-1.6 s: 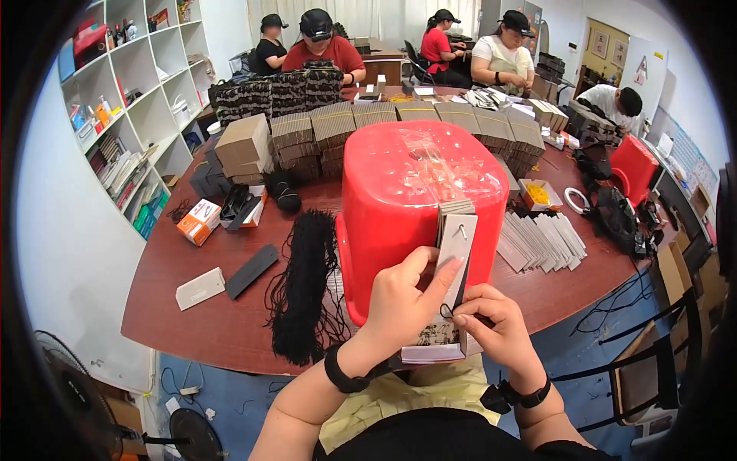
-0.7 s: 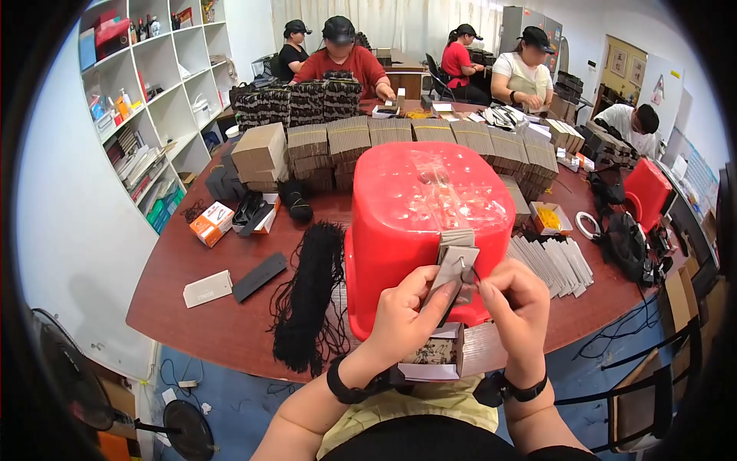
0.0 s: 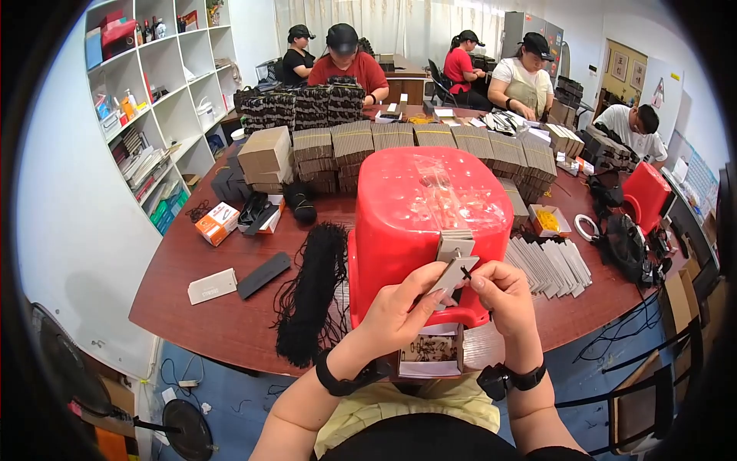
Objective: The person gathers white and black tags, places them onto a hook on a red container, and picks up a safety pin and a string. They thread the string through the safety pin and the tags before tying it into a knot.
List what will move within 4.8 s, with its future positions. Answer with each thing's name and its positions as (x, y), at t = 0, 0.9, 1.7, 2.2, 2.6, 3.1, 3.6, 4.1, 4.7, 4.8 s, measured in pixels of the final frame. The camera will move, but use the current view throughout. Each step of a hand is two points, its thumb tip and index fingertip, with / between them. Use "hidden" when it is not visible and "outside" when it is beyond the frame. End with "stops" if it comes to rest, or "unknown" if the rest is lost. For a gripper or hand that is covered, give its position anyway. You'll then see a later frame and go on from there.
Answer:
grey and black hang tag set: (449, 282) (455, 320) (447, 340) (463, 350) (537, 312) (510, 278) hidden hidden hidden hidden
black string: (466, 273) (476, 297) (483, 312) (510, 299) hidden hidden hidden hidden hidden hidden
left hand: (439, 297)/(444, 264) (441, 334)/(452, 307) (433, 351)/(443, 326) (473, 343)/(482, 325) (513, 336)/(511, 304) (406, 354)/(407, 319) (376, 361)/(378, 333) (402, 379)/(401, 357) (413, 367)/(410, 353) (411, 367)/(409, 353)
right hand: (475, 277)/(470, 280) (490, 264)/(485, 267) (508, 295)/(508, 289) (535, 272)/(535, 263) (539, 331)/(538, 342) (511, 279)/(519, 278) (504, 279)/(511, 251) (521, 284)/(530, 258) (456, 361)/(458, 351) (456, 360)/(457, 352)

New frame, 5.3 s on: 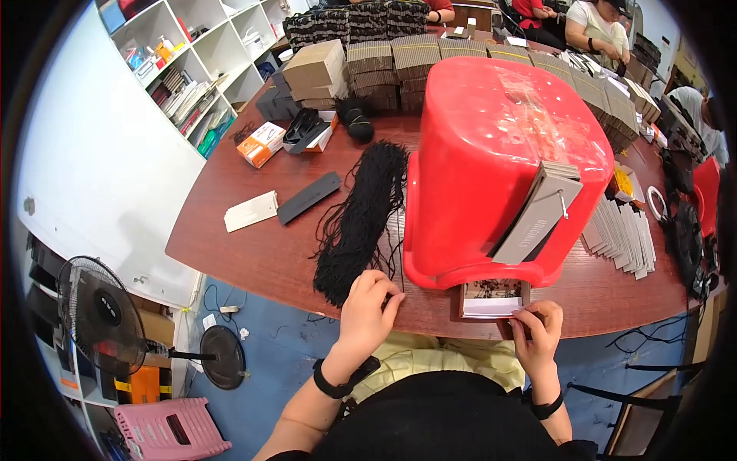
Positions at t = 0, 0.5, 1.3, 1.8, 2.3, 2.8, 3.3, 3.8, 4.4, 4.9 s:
black string: hidden (447, 326) (454, 322) (460, 327) (473, 300) (496, 302) (497, 303) (498, 317) (496, 326) (487, 309)
small safety pin: hidden hidden hidden hidden (497, 300) (503, 298) (500, 303) (502, 312) (495, 313) (488, 314)
left hand: (399, 296)/(393, 293) (468, 380)/(472, 375) (450, 325)/(449, 323) (459, 312)/(462, 306) (474, 303)/(477, 298) (487, 312)/(489, 305) (486, 310)/(489, 301) (488, 315)/(492, 306) (471, 326)/(480, 325) (475, 310)/(488, 309)
right hand: (516, 321)/(519, 314) (478, 349)/(453, 351) (518, 296)/(518, 289) (497, 308)/(499, 299) (504, 305)/(510, 299) (512, 299)/(511, 295) (504, 307)/(516, 298) (502, 345)/(493, 293) (566, 314)/(529, 321) (476, 365)/(461, 357)

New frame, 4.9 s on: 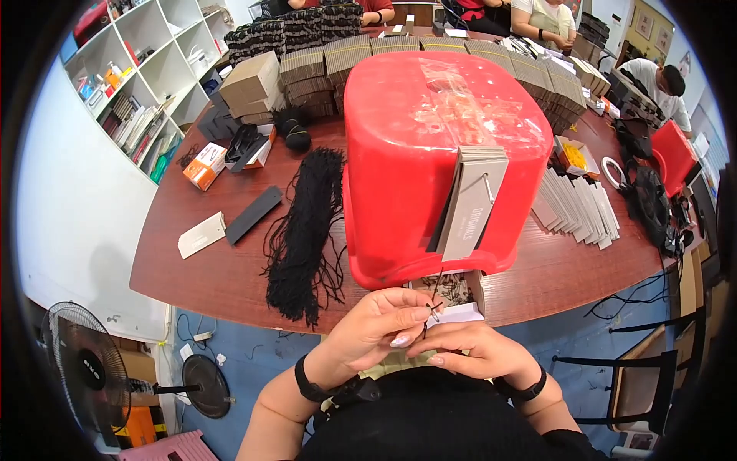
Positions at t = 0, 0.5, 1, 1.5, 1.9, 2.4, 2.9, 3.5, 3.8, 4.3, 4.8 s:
black string: (434, 304) (439, 317) (447, 327) (446, 320) (450, 334) (454, 322) (438, 337) (445, 346) (432, 319) (429, 308) (443, 308)
small safety pin: (434, 310) (439, 314) (447, 324) (446, 318) hidden hidden hidden hidden hidden hidden hidden
left hand: (420, 308)/(435, 305) (425, 321)/(436, 314) (434, 332)/(445, 324) (433, 327)/(442, 321) (437, 337)/(446, 332) (445, 335)/(450, 327) (435, 345)/(448, 316) (447, 344)/(455, 334) (438, 323)/(442, 312) (437, 312)/(432, 301) (431, 305)/(441, 300)
right hand: (434, 362)/(417, 355) (467, 327)/(464, 305) (451, 334)/(443, 313) (455, 323)/(448, 304) (454, 338)/(447, 323) (478, 321)/(476, 319) (459, 334)/(456, 326) (457, 321)/(448, 327) (475, 288)/(466, 284) (446, 306)/(447, 298) (451, 315)/(447, 294)

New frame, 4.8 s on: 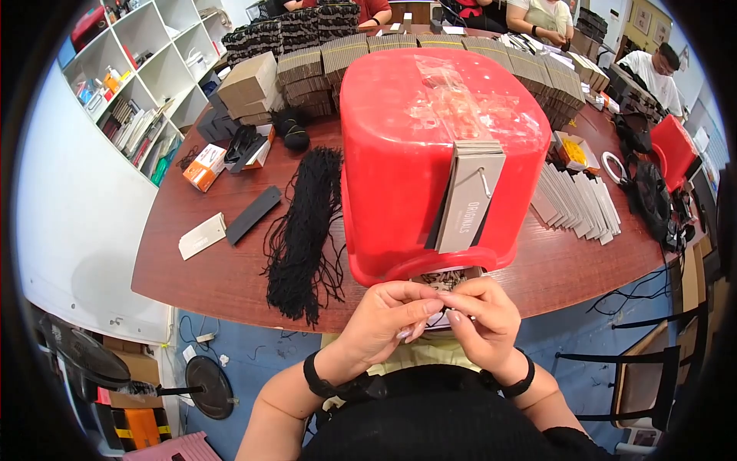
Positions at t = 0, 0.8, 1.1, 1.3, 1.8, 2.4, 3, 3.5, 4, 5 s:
grey and black hang tag set: (469, 203) (469, 203) (469, 203) (469, 203) (469, 203) (469, 203) (469, 203) (476, 202) (471, 220) (476, 227)
black string: (442, 304) (449, 307) (446, 309) (446, 311) (443, 324) (453, 306) (480, 254) (509, 244) (494, 259) (515, 220)
left hand: (429, 302)/(440, 297) (434, 307)/(438, 298) (432, 307)/(433, 298) (434, 307)/(435, 295) (424, 326)/(425, 321) (407, 316)/(409, 302) (443, 275)/(435, 233) (454, 269)/(449, 233) (462, 236)/(459, 219) (463, 242)/(456, 197)
right hand: (450, 312)/(445, 291) (455, 307)/(443, 305) (450, 309)/(443, 303) (449, 311)/(445, 306) (452, 323)/(455, 319) (498, 304)/(504, 299) (498, 259)/(497, 243) (485, 238)/(493, 221) (501, 250)/(499, 247) (541, 215)/(527, 218)

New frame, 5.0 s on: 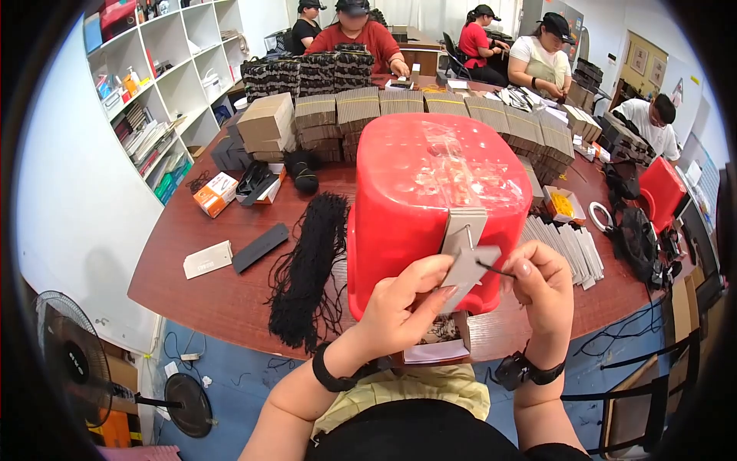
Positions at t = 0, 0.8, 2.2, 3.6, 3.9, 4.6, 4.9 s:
grey and black hang tag set: (463, 274) (459, 316) (452, 395) hidden hidden hidden hidden
black string: (495, 270) (483, 290) (516, 332) hidden hidden hidden hidden
left hand: (452, 286)/(448, 250) (437, 326)/(453, 299) (455, 391)/(471, 372) (322, 426)/(321, 418) unknown
right hand: (516, 265)/(505, 268) (499, 245)/(490, 250) (550, 285)/(556, 291) (544, 301)/(546, 305) (513, 388)/(514, 388) (520, 416)/(518, 416) (519, 418)/(517, 418)

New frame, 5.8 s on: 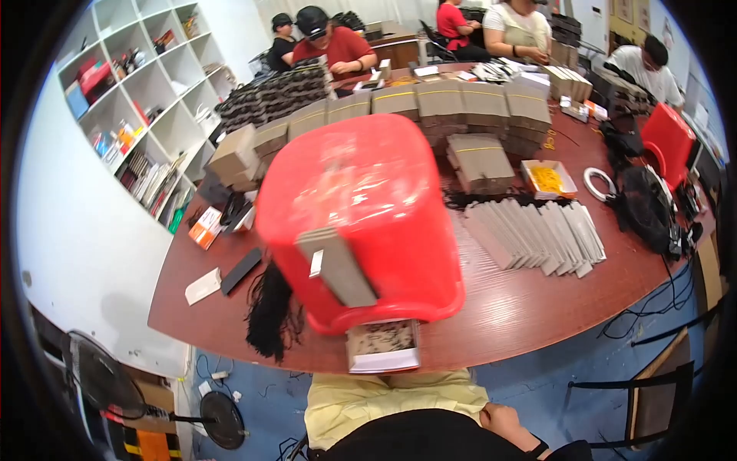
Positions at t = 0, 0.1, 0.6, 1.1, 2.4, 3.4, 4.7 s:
black string: hidden hidden hidden (287, 322) (348, 397) (355, 347) (356, 352)
small safety pin: hidden hidden hidden hidden hidden (373, 338) (358, 349)
right hand: (483, 413)/(486, 414) (476, 412)/(480, 413) (390, 405)/(391, 403) (399, 404)/(397, 402) (357, 401)/(357, 400) (381, 340)/(383, 336) (367, 352)/(369, 346)

